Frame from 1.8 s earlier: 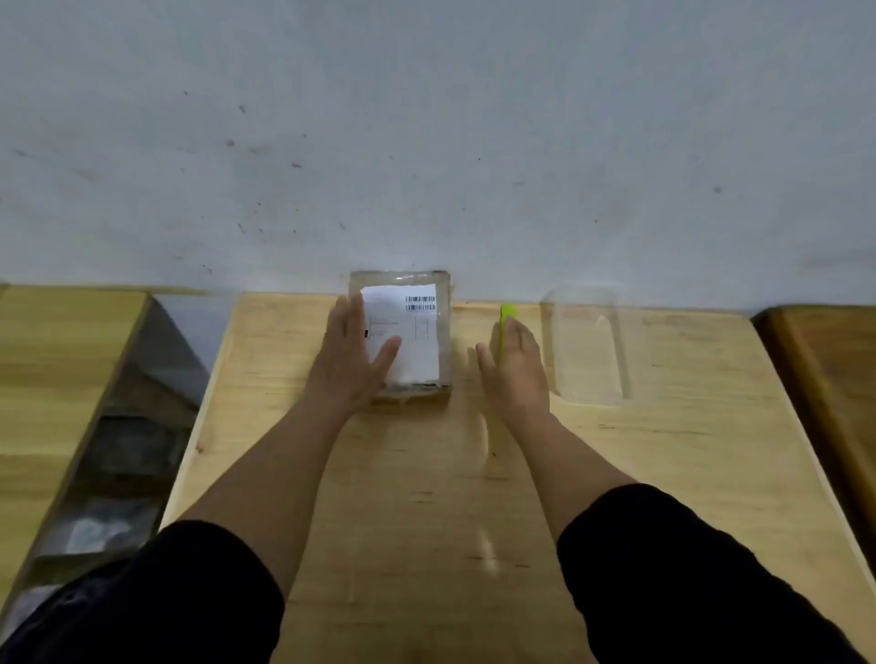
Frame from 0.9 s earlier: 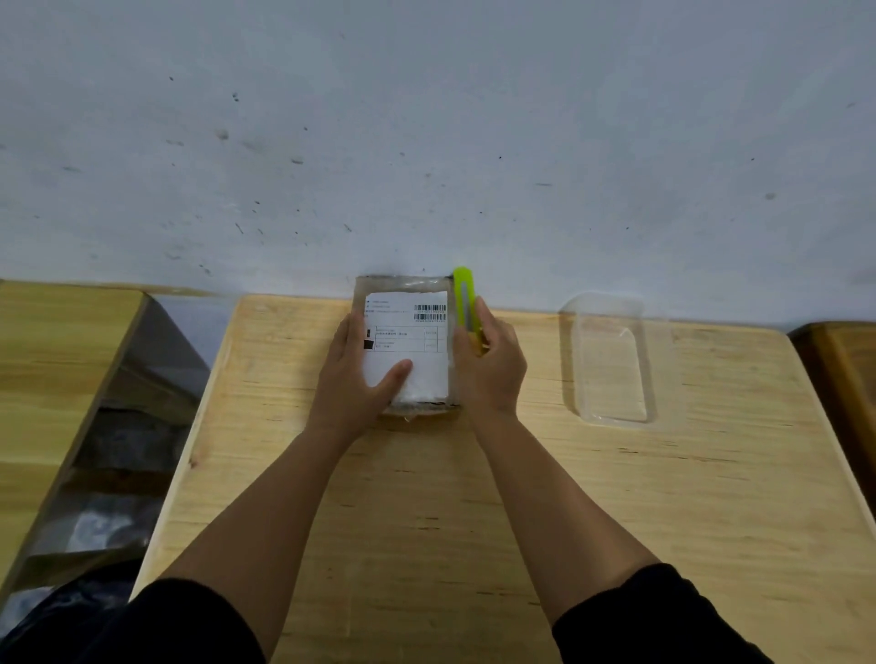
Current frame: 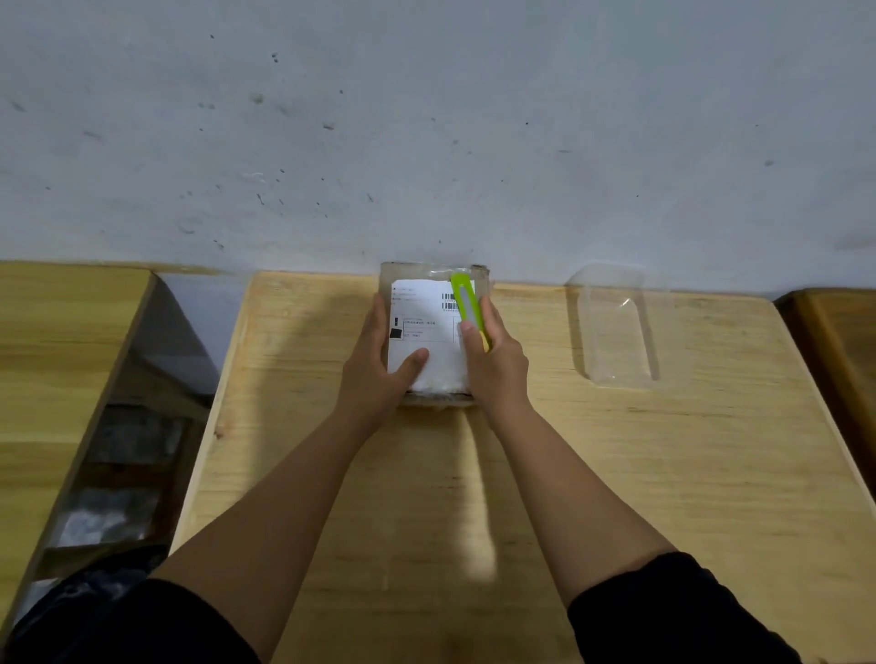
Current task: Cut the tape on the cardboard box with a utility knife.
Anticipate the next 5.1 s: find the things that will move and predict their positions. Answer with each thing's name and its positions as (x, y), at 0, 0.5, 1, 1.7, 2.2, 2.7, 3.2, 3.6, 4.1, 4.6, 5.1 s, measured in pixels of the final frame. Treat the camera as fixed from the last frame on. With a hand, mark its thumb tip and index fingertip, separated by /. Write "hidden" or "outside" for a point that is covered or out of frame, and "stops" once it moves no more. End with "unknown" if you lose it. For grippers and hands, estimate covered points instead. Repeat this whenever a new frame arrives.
cardboard box with shipping label: (431, 334) (464, 471) (470, 507) stops
green and yellow utility knife: (469, 308) (509, 439) (518, 467) (504, 413) (494, 394) (475, 387) (562, 407) (512, 397) (490, 397) (574, 394) (580, 460)
left hand: (425, 348)/(377, 293) (459, 498)/(398, 421) (469, 542)/(402, 463) (452, 493)/(395, 428) (452, 493)/(397, 430) (453, 493)/(406, 429) (447, 491)/(406, 430) stops
right hand: (466, 318)/(483, 290) (512, 466)/(528, 421) (523, 503)/(538, 469) (522, 438)/(503, 389) (512, 410)/(486, 382) (497, 391)/(464, 378) (583, 400)/(548, 385) (538, 403)/(506, 386) (511, 398)/(478, 389) (600, 408)/(570, 386) (606, 485)/(590, 448)

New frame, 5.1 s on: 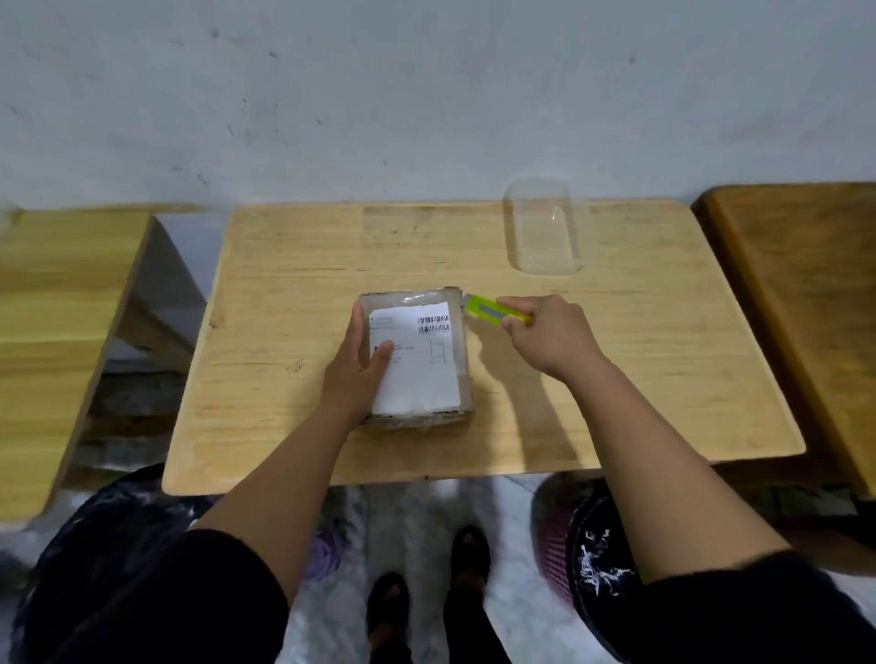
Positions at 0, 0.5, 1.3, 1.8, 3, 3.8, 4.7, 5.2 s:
green and yellow utility knife: (495, 311) (492, 338) (508, 409) (438, 426) (503, 412) (484, 344) (507, 331) (497, 334)
right hand: (508, 316)/(499, 296) (504, 344)/(495, 322) (518, 416)/(509, 387) (461, 439)/(445, 410) (522, 413)/(496, 383) (489, 368)/(473, 347) (507, 341)/(512, 318) (511, 351)/(522, 333)

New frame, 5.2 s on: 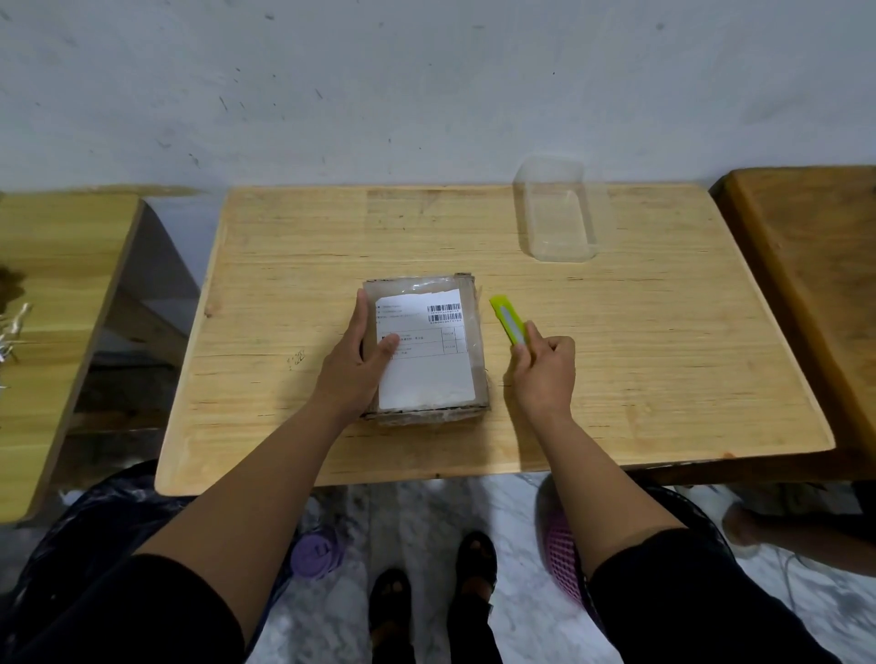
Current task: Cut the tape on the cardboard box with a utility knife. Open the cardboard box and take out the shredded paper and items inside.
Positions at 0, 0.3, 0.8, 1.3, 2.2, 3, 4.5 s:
green and yellow utility knife: (511, 324) (516, 322) (494, 233) (483, 228) stops
left hand: (395, 331)/(359, 284) (395, 331)/(359, 284) (396, 331)/(360, 285) (394, 330)/(359, 284) (396, 331)/(359, 284) (430, 404)/(357, 318) (369, 391)/(372, 365)
right hand: (525, 342)/(537, 324) (525, 339)/(543, 321) (500, 250)/(507, 235) (499, 254)/(508, 236) (507, 285)/(503, 275) (472, 354)/(476, 332) (468, 297)/(464, 271)

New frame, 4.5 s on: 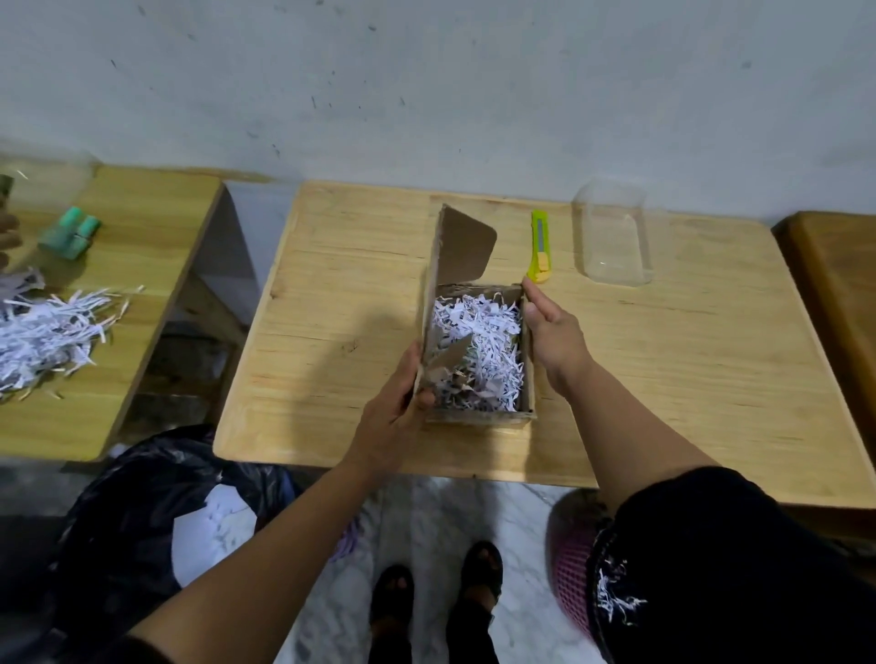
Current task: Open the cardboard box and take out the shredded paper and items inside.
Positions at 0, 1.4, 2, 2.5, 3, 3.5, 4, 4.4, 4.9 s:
cardboard box with shipping label: (475, 342) (460, 288) (489, 285) stops
bundle of shredded paper with items: (479, 352) (460, 316) (461, 315) (468, 311) (468, 316) (467, 320) (471, 311) (471, 291) (502, 220)
left hand: (431, 385)/(424, 362) (401, 305)/(390, 280) (409, 297)/(390, 266) (443, 334)/(446, 260) (449, 342)/(451, 263) (444, 341)/(452, 269) (459, 327)/(451, 269) (458, 310)/(448, 239) (472, 259)/(481, 149)
right hand: (522, 307)/(520, 282) (504, 343)/(541, 322) (509, 321)/(538, 292) (475, 331)/(490, 266) (468, 344)/(481, 277) (463, 354)/(473, 283) (469, 348)/(469, 285) (483, 327)/(472, 250) (516, 272)/(512, 175)

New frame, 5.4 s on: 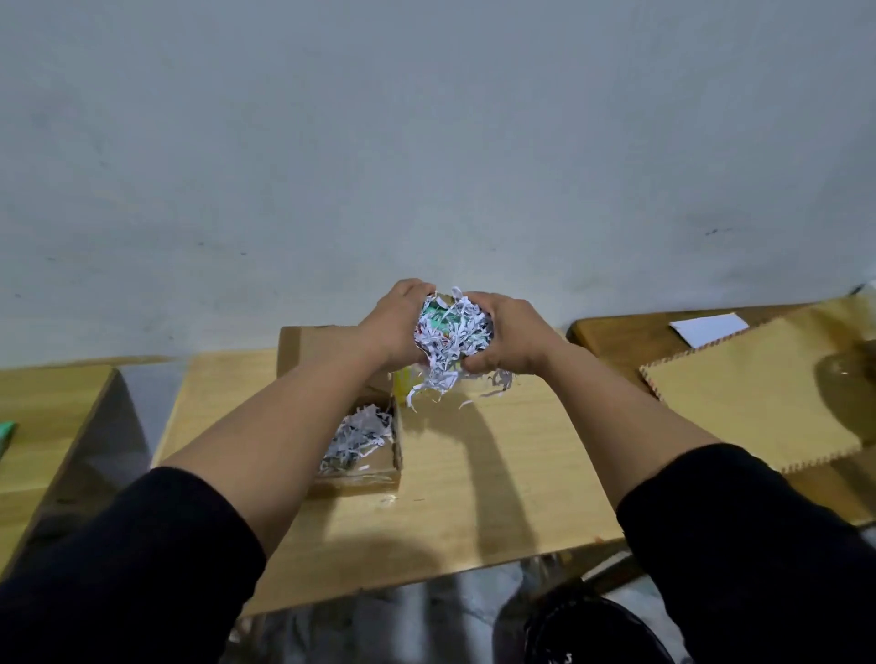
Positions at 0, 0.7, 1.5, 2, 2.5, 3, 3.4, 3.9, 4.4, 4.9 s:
bundle of shredded paper with items: (452, 337) (527, 449) (519, 452) (525, 451) (518, 461) (525, 462) (520, 465) (527, 465) stops
left hand: (437, 360)/(432, 283) (524, 462)/(503, 415) (529, 458)/(519, 420) (492, 450)/(491, 440) (506, 456)/(509, 439) (492, 451)/(494, 423) (503, 462)/(489, 425) (504, 463)/(507, 459) (516, 460)/(475, 422) (512, 470)/(471, 426)
right hand: (468, 369)/(457, 305) (541, 470)/(524, 420) (520, 452)/(511, 428) (556, 437)/(551, 439) (533, 450)/(528, 440) (554, 433)/(546, 429) (548, 438)/(538, 423) (574, 449)/(559, 433) (544, 433)/(546, 417) (546, 427)/(545, 416)

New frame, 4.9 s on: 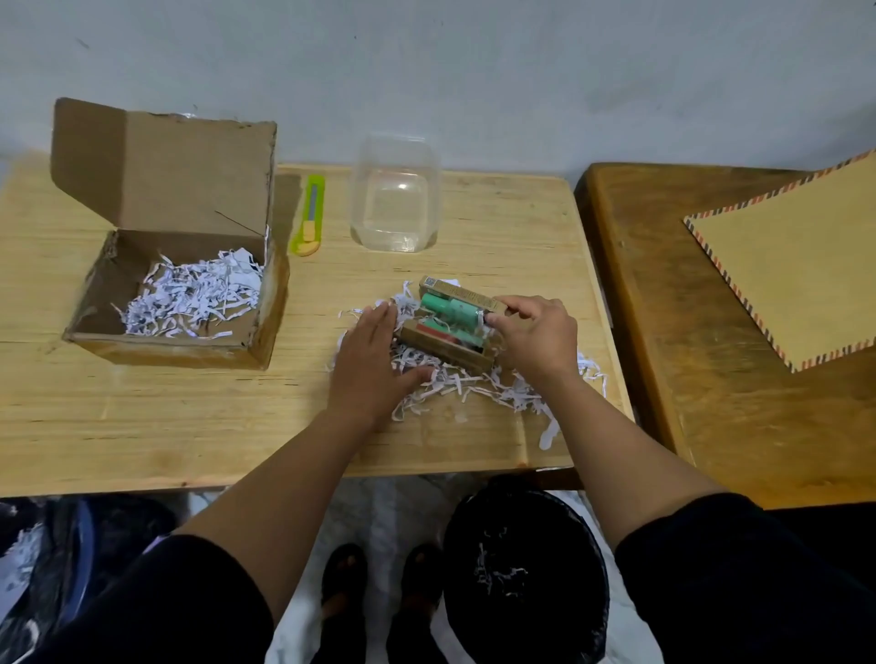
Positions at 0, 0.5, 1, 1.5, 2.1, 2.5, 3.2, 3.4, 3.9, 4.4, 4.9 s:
green highlighter with brown carton: (458, 305) (464, 297) (452, 314) (454, 313) (460, 306) (465, 305) (465, 302) (465, 301) (518, 248) (515, 215) (512, 215)
right hand: (489, 312)/(494, 297) (494, 315)/(498, 299) (480, 313)/(490, 285) (486, 324)/(491, 297) (496, 319)/(493, 323) (484, 328)/(493, 304) (473, 318)/(488, 289) (472, 316)/(481, 298) (521, 261)/(541, 244) (513, 225)/(536, 217) (500, 244)/(521, 226)

